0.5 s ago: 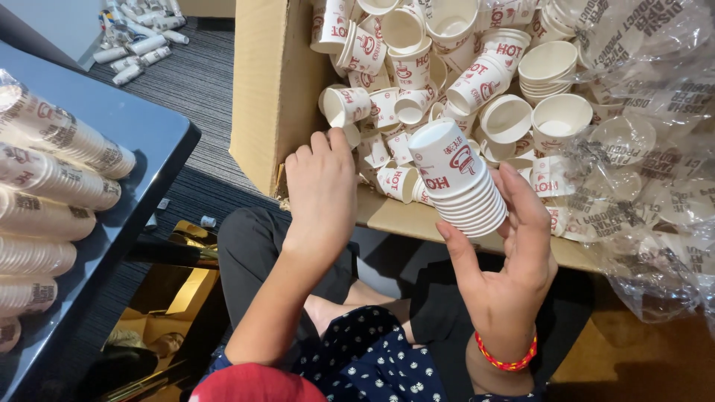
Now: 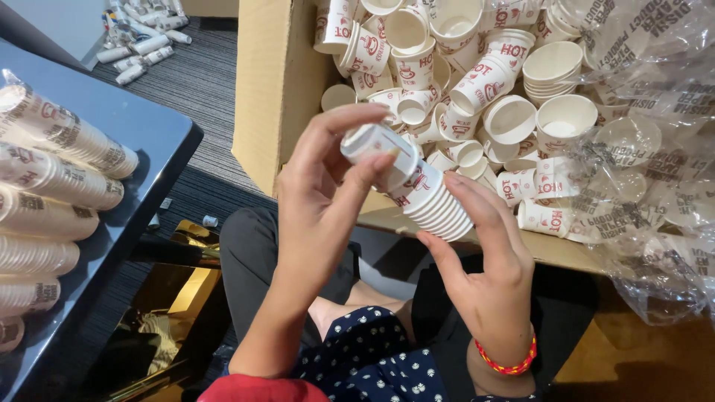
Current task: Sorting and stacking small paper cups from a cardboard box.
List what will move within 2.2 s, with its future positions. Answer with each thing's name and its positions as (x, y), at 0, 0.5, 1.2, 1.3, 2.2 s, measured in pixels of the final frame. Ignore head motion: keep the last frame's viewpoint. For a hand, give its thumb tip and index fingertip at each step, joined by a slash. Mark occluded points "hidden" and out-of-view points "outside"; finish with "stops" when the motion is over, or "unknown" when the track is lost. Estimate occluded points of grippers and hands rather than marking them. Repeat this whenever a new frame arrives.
stack of nested paper cups: (432, 202) (462, 184) (434, 194) (440, 196) (463, 184)
white paper cup with red print: (380, 154) (438, 152) (413, 173) hidden hidden
white paper cup with red print: hidden (365, 125) (373, 137) (398, 151) (433, 147)
left hand: (384, 156)/(375, 113) (364, 148)/(356, 88) (374, 139)/(369, 105) (396, 149)/(383, 99) (335, 163)/(335, 132)
right hand: (425, 232)/(456, 181) (450, 219)/(510, 167) (427, 227)/(465, 175) (427, 224)/(469, 175) (448, 216)/(500, 167)

